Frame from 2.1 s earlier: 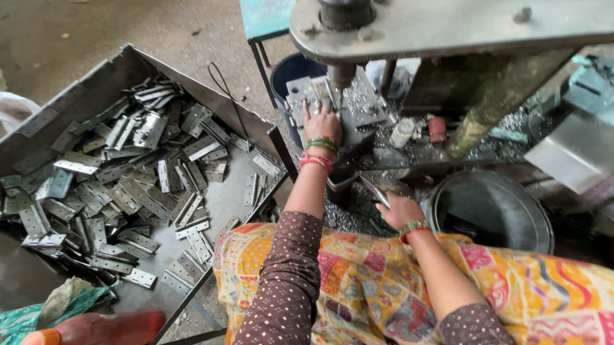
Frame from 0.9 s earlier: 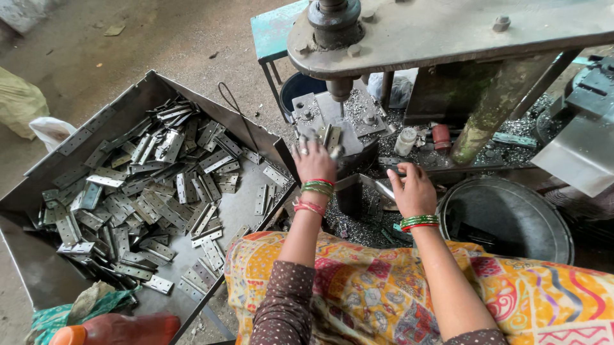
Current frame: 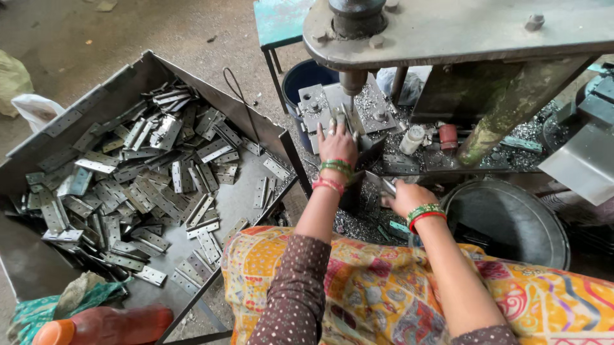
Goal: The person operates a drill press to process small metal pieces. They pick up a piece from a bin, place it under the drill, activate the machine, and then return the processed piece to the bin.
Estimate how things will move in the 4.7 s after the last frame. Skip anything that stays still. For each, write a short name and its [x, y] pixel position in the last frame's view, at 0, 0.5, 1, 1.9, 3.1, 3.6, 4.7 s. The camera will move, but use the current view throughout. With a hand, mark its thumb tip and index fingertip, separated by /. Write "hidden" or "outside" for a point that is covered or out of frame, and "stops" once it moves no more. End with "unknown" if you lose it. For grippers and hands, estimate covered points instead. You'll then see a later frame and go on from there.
steel hinge: [346, 120] [343, 111] [340, 104] [335, 95] stops
steel hinge: hidden hidden hidden hidden [220, 152] [349, 136] [347, 114]
left hand: [354, 133]/[347, 128] [344, 129]/[344, 128] [349, 123]/[343, 125] [207, 173]/[188, 173] [229, 156]/[218, 145] [334, 154]/[325, 138] [353, 134]/[349, 135]
right hand: [388, 202]/[401, 196] [387, 198]/[400, 193] [386, 203]/[399, 195] [403, 170]/[413, 172] [396, 174]/[406, 177] [390, 170]/[397, 173] [387, 207]/[398, 203]

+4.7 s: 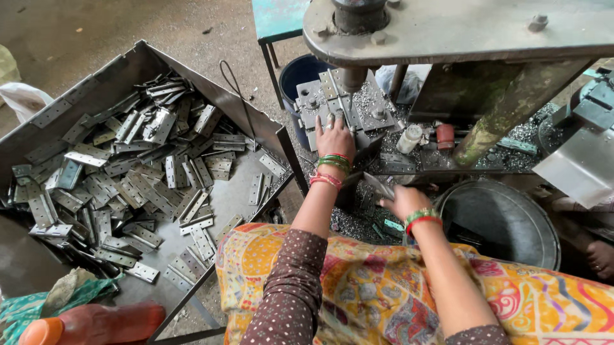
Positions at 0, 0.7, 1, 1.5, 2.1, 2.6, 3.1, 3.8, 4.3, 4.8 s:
steel hinge: [343, 114] [336, 102] [334, 99] [338, 109] [338, 124] [345, 135] [341, 120] [342, 122] [340, 118] [338, 106]
left hand: [349, 133]/[345, 134] [342, 128]/[339, 131] [338, 125]/[337, 129] [346, 131]/[344, 133] [348, 125]/[344, 122] [358, 154]/[347, 139] [350, 138]/[339, 136] [346, 140]/[342, 142] [348, 136]/[344, 135] [344, 126]/[342, 129]
right hand: [382, 207]/[393, 203] [381, 208]/[392, 204] [383, 205]/[396, 199] [387, 180]/[400, 181] [398, 169]/[409, 168] [397, 168]/[407, 169] [375, 209]/[393, 201] [378, 209]/[392, 201] stops

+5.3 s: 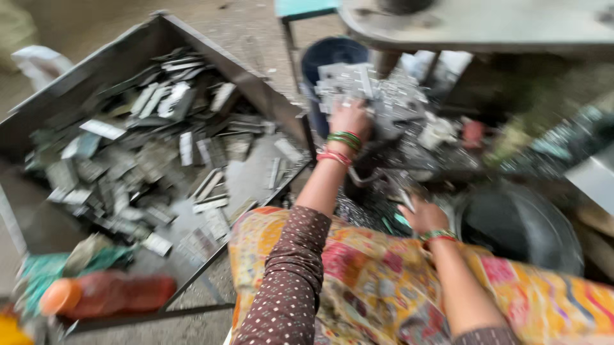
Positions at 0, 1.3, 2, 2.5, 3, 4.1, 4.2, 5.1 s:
metal drill press lever: [396, 189] [426, 168] [404, 172] [404, 172] [404, 175] [399, 184] [399, 183] [399, 188]
steel hinge: [357, 88] [370, 85] [370, 85] [370, 85] [370, 85] [370, 85] [370, 85] hidden
steel hinge: hidden [208, 140] [268, 167] [379, 126] [376, 117] [370, 109] [371, 103] [369, 93]
left hand: [369, 118]/[365, 118] [221, 141]/[208, 135] [268, 162]/[264, 165] [382, 154]/[387, 136] [379, 137]/[376, 126] [373, 128]/[370, 129] [374, 123]/[370, 126] [376, 114]/[370, 118]
right hand: [401, 209]/[414, 204] [455, 171]/[464, 175] [419, 172]/[428, 173] [420, 176]/[426, 177] [409, 183]/[422, 184] [405, 204]/[422, 205] [405, 205]/[422, 205] [400, 203]/[418, 206]

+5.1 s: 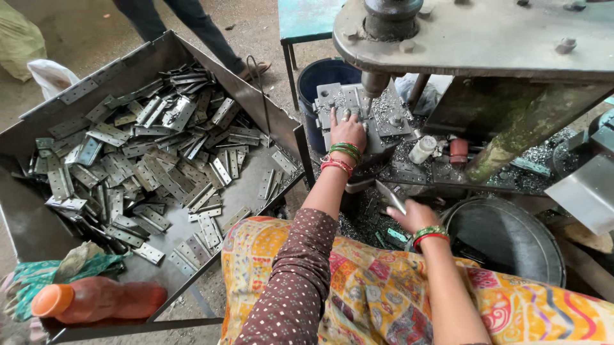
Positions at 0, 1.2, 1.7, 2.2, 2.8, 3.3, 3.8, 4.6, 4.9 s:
metal drill press lever: [388, 195] [390, 188] [387, 201] [386, 198] [386, 203] [385, 202] [402, 180] [403, 178] [402, 184]
steel hinge: [357, 103] [350, 139] [360, 126] [357, 115] [354, 112] [349, 101] [358, 100] stops
left hand: [364, 123]/[359, 127] [371, 160]/[358, 141] [365, 138]/[360, 128] [364, 131]/[358, 126] [359, 132]/[356, 131] [357, 127]/[356, 126] [258, 173]/[254, 161] [200, 180]/[178, 184] [185, 183]/[185, 188]
right hand: [388, 209]/[406, 212] [404, 181]/[415, 184] [388, 216]/[403, 209] [388, 214]/[404, 214] [390, 220]/[403, 214] [390, 216]/[402, 213] [412, 192]/[425, 190] [428, 185]/[436, 186] [423, 186]/[433, 191]

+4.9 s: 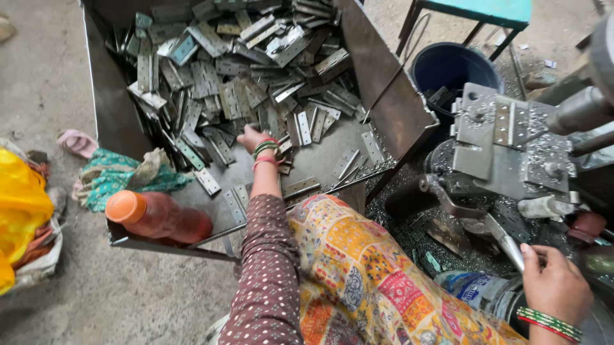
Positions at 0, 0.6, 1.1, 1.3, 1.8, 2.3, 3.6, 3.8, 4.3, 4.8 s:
metal drill press lever: [501, 236] [498, 236] [502, 240] [503, 241] [471, 243] [470, 238] [466, 245] [487, 234] [506, 254] [500, 246]
steel hinge: [248, 131] [303, 122] [475, 155] [482, 165] [484, 151] [484, 137] [484, 121] [486, 139] [494, 209] [478, 155]
left hand: [253, 126]/[250, 130] [306, 129]/[300, 122] [472, 182]/[483, 152] [492, 205]/[484, 174] [487, 178]/[482, 168] [491, 168]/[480, 165] [485, 150]/[478, 152] [491, 174]/[482, 169] [498, 202]/[497, 188] [477, 170]/[485, 151]
right hand: [529, 251]/[538, 261] [521, 241]/[524, 248] [523, 246]/[525, 250] [522, 246]/[525, 250] [463, 265]/[479, 265] [466, 258]/[481, 264] [458, 258]/[471, 265] [502, 244]/[511, 250] [550, 248]/[557, 251] [546, 245]/[549, 249]

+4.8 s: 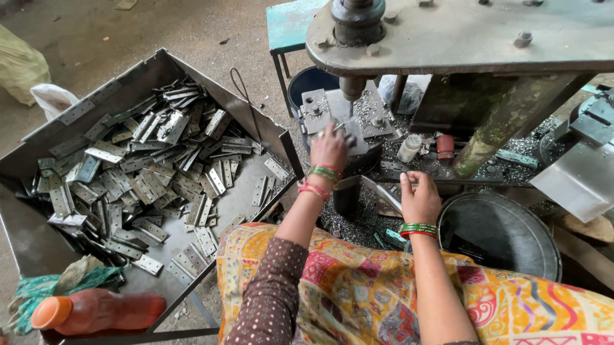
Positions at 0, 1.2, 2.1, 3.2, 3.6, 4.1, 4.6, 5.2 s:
metal drill press lever: [380, 191] [377, 187] [380, 193] [399, 177] [391, 177] [384, 187] [379, 187] [382, 194]
steel hinge: [343, 133] [344, 123] [343, 108] [346, 104] stops
steel hinge: hidden hidden hidden [199, 209] [214, 206] [217, 200] [346, 137] [350, 130]
left hand: [339, 145]/[337, 129] [350, 142]/[347, 139] [355, 128]/[347, 131] [214, 213]/[203, 208] [221, 210]/[218, 206] [223, 205]/[219, 196] [350, 158]/[350, 147] [357, 145]/[350, 139]
right hand: [403, 174]/[411, 176] [381, 207]/[397, 207] [382, 210]/[396, 204] [420, 180]/[428, 175] [411, 181]/[420, 180] [396, 184]/[408, 182] [391, 183]/[403, 182] [383, 209]/[399, 201]

